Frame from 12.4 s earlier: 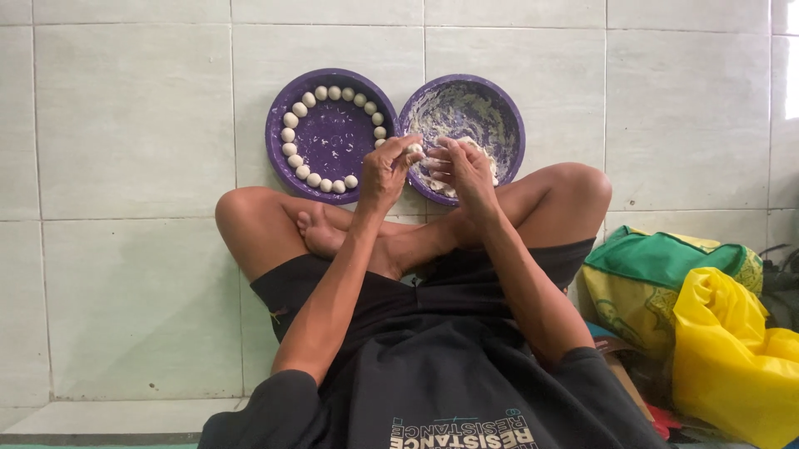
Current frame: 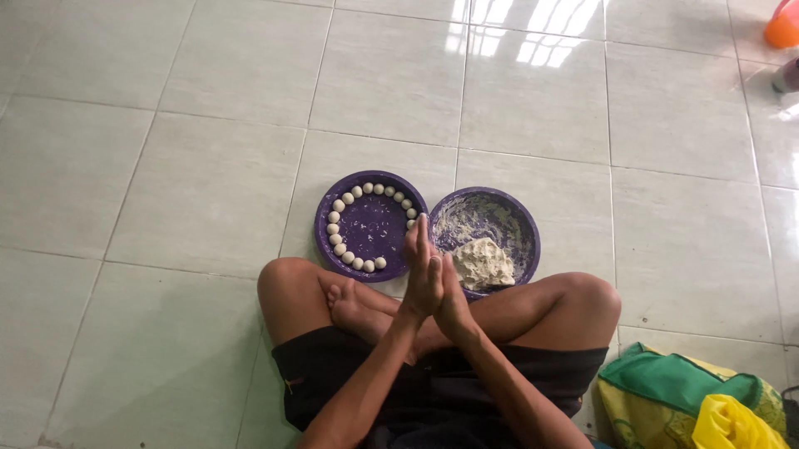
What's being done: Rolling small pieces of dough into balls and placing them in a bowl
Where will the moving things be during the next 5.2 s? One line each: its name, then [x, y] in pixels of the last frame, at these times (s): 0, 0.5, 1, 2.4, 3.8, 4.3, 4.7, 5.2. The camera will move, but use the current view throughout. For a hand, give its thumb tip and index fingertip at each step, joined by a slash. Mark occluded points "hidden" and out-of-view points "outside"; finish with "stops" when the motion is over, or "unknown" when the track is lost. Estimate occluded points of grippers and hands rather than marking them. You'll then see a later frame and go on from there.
small white dough ball: [436, 259] hidden hidden [399, 249] [396, 261] stops
left hand: [437, 262]/[426, 220] [445, 264]/[433, 222] [421, 248]/[409, 209] [377, 248]/[383, 242] [454, 260]/[466, 250] [470, 271]/[472, 255] [471, 260]/[475, 255] [473, 263]/[473, 261]

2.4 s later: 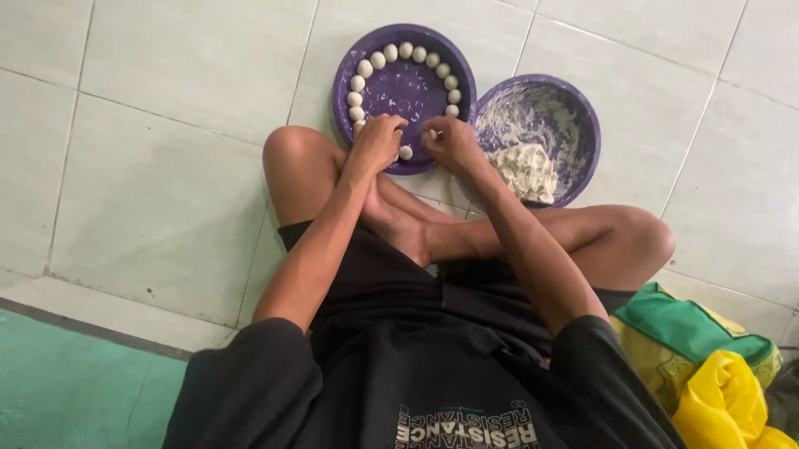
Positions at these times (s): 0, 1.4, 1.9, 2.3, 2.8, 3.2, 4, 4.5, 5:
left hand: [401, 128]/[409, 121] [490, 159]/[506, 149] [502, 173]/[510, 155] [507, 161]/[514, 156] [508, 165]/[509, 163] [515, 165]/[517, 149] [509, 164]/[514, 139] [517, 163]/[518, 156] [508, 168]/[513, 142]
right hand: [424, 138]/[421, 126] [539, 160]/[529, 143] [521, 172]/[524, 156] [512, 169]/[517, 172] [529, 162]/[530, 159] [533, 161]/[532, 148] [518, 154]/[510, 150] [525, 158]/[519, 147] [520, 153]/[515, 158]

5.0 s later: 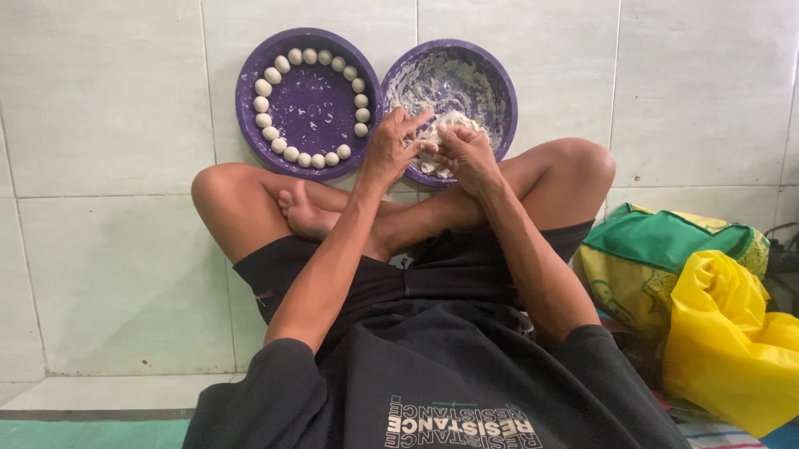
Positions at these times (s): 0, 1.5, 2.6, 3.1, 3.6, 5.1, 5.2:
left hand: [433, 146]/[430, 120] [435, 143]/[432, 127] [417, 121]/[413, 92] [406, 125]/[406, 90] [395, 109]/[383, 75] [390, 103]/[385, 65] [395, 114]/[390, 77]
right hand: [438, 128]/[437, 134] [446, 128]/[439, 124] [409, 113]/[413, 101] [414, 99]/[421, 84] [395, 101]/[404, 82] [383, 99]/[394, 70] [390, 97]/[400, 68]

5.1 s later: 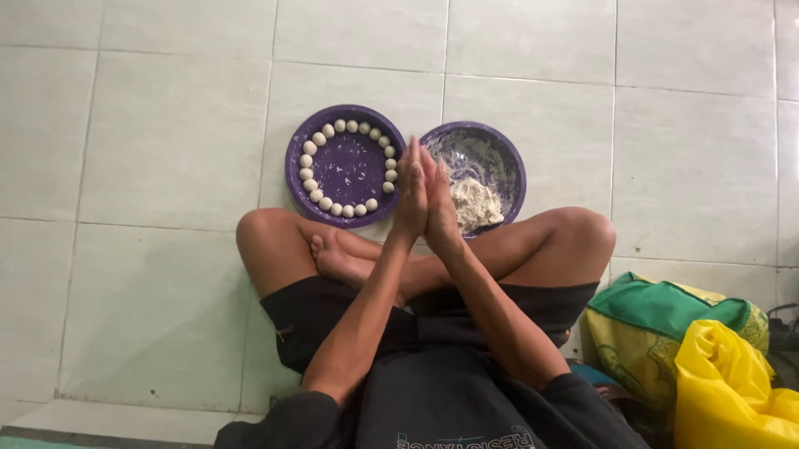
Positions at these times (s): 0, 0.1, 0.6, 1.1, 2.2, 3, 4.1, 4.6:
left hand: [421, 172]/[419, 142] [425, 182]/[422, 151] [425, 189]/[425, 155] [423, 188]/[424, 149] [430, 196]/[427, 165] [422, 194]/[420, 157] [422, 207]/[422, 160] [424, 207]/[420, 149]
right hand: [415, 169]/[426, 146] [421, 167]/[431, 145] [424, 182]/[433, 158] [427, 187]/[433, 160] [443, 177]/[433, 142] [452, 187]/[432, 160] [468, 178]/[444, 140] [472, 190]/[448, 148]

